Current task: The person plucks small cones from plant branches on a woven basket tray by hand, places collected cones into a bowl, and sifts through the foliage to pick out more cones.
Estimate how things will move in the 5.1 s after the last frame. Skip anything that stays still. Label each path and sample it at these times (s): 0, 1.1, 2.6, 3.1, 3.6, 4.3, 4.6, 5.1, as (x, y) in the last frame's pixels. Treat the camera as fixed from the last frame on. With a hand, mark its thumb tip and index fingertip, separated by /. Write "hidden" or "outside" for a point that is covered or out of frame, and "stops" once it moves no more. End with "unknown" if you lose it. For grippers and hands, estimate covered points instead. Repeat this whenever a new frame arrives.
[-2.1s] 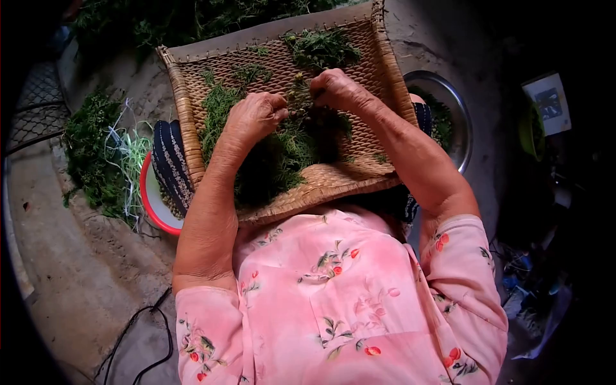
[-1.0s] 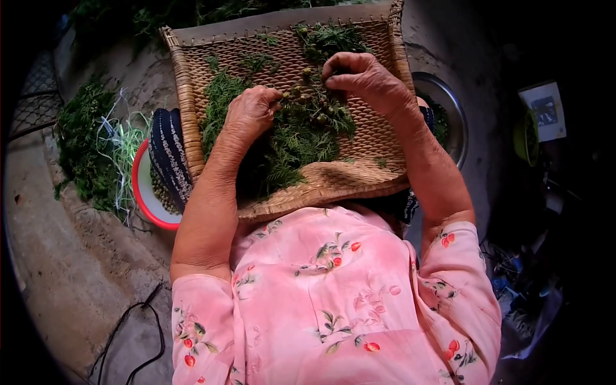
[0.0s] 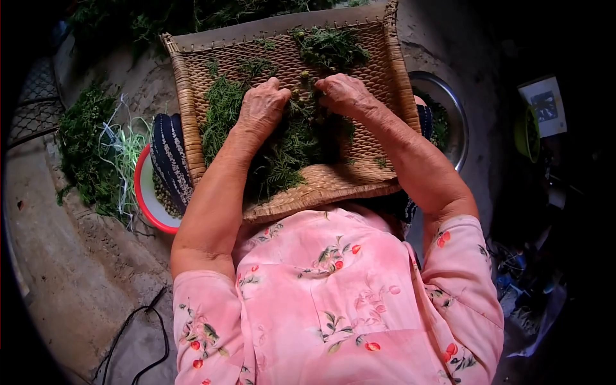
handful of small green cones: hidden hidden (268, 106) (280, 116) (279, 117) (267, 108) (261, 104) (254, 105)
left hand: (278, 99)/(286, 93) (306, 159)/(312, 150) (277, 84)/(277, 80) (291, 93)/(293, 93) (289, 93)/(292, 94) (290, 86)/(297, 97) (264, 72)/(275, 79) (437, 249)/(441, 223)
right hand: (324, 103)/(320, 90) (338, 87)/(333, 81) (318, 113)/(316, 109) (314, 114)/(305, 112) (324, 135)/(317, 127) (311, 95)/(304, 87) (308, 92)/(302, 88) (300, 98)/(298, 94)

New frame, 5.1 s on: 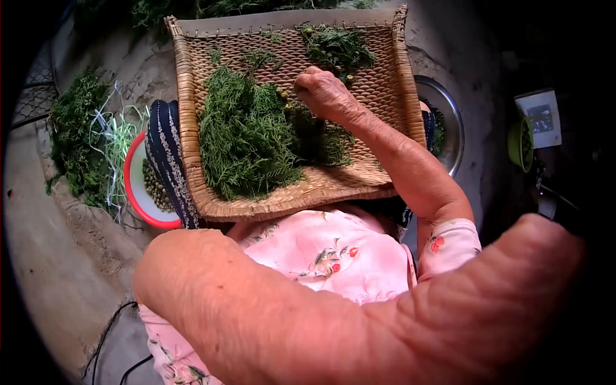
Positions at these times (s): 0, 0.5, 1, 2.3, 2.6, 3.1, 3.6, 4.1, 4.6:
handful of small green cones: (256, 95) (249, 95) (242, 96) (267, 105) (262, 106) (253, 96) (259, 98) (255, 97) (264, 94)
left hand: (451, 246)/(455, 220) (432, 290)/(431, 283) (247, 67)/(249, 69) (265, 74)/(277, 85) (259, 75)/(270, 84) (241, 68)/(255, 74) (246, 71)/(261, 78) (241, 70)/(258, 77) (249, 68)/(268, 77)
right hand: (302, 91)/(300, 87) (306, 106)/(300, 99) (318, 104)/(314, 97) (307, 83)/(304, 82) (309, 83)/(307, 80) (284, 103)/(286, 88) (287, 76)/(285, 72) (290, 94)/(283, 87) (285, 69)/(279, 62)

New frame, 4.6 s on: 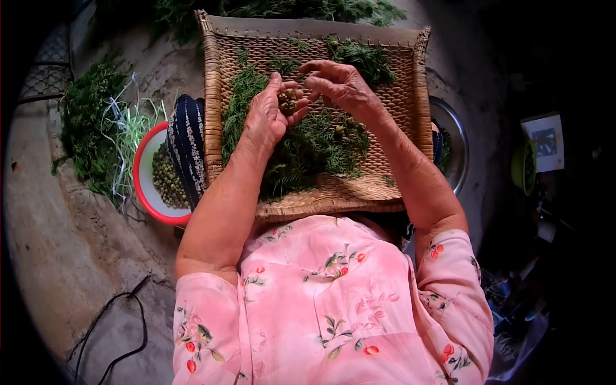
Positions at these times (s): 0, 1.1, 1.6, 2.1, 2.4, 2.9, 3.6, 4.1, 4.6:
handful of small green cones: (287, 101) (296, 107) (304, 109) (301, 109) (306, 109) (304, 113) (311, 117) (308, 113) (310, 103)
left hand: (275, 74)/(292, 85) (293, 75)/(306, 89) (302, 76)/(316, 90) (297, 75)/(313, 91) (303, 75)/(321, 92) (305, 79)/(317, 94) (310, 84)/(322, 102) (304, 80)/(318, 96) (302, 74)/(311, 82)
right hand: (312, 79)/(306, 72) (354, 103)/(352, 96) (345, 92)/(338, 82) (369, 91)/(370, 84) (353, 88)/(351, 83) (367, 121)/(364, 117) (342, 109)/(341, 105) (334, 115)/(338, 106) (323, 83)/(307, 88)

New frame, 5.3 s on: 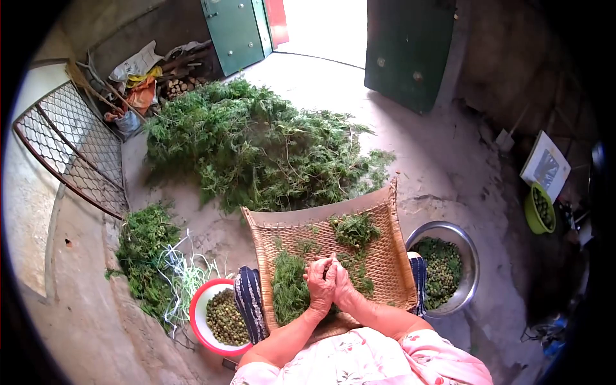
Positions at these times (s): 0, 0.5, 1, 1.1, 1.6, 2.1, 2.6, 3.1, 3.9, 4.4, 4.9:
handful of small green cones: hidden hidden (329, 280) (328, 277) (420, 262) hidden hidden hidden hidden hidden hidden
left hand: (335, 266)/(331, 261) (343, 266)/(336, 256) (327, 255)/(318, 244) (295, 242)/(284, 232) (270, 265)/(257, 251) (264, 266)/(248, 246) (265, 268)/(252, 245) (264, 267)/(253, 246) (264, 264)/(254, 241) stops
right hand: (329, 257)/(318, 260) (331, 261)/(322, 262) (326, 262)/(321, 264) (325, 261)/(323, 264) (429, 244)/(426, 246) (460, 259)/(456, 259) (409, 249)/(410, 237) (403, 258)/(400, 238) (379, 227)/(387, 214) (376, 231)/(384, 219) (376, 233)/(383, 220)

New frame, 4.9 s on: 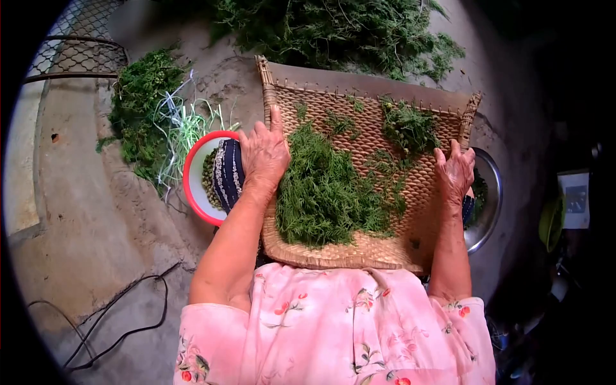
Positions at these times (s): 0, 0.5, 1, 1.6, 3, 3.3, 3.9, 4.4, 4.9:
left hand: (279, 138)/(272, 107) (279, 140)/(272, 105) (284, 140)/(266, 104) (288, 136)/(282, 128) (291, 135)/(287, 127) stops
right hand: (439, 151)/(455, 140) (438, 148)/(454, 141) (441, 147)/(457, 139) (428, 136)/(444, 120) (392, 172)/(389, 162) (368, 178)/(371, 168) (379, 170)/(388, 167) (372, 196)/(375, 188) (409, 161)/(416, 155)

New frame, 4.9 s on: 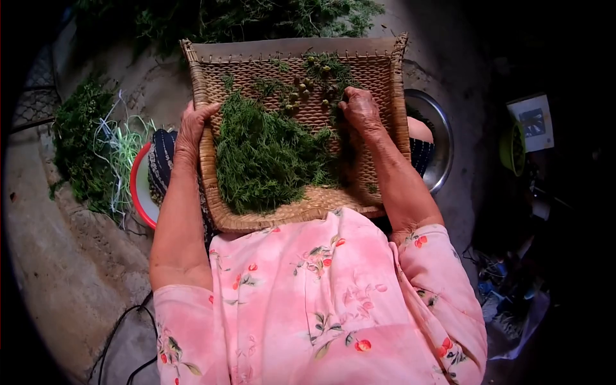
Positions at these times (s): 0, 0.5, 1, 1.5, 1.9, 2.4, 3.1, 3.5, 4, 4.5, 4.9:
left hand: (216, 103)/(212, 98) (216, 101)/(212, 98) (217, 102)/(213, 100) (217, 102)/(214, 99) (218, 102)/(213, 99) (217, 103)/(213, 99) (218, 102)/(213, 98) (219, 100)/(208, 80) (280, 107)/(290, 113) (279, 111)/(287, 114) (284, 114)/(291, 116)
right hand: (340, 104)/(345, 97) (350, 104)/(352, 100) (353, 113)/(352, 110) (350, 120)/(345, 111) (358, 107)/(355, 104) (349, 131)/(346, 128) (330, 105)/(333, 97) (326, 103)/(330, 95) (290, 121)/(291, 115) (341, 86)/(335, 78) (334, 107)/(327, 100)

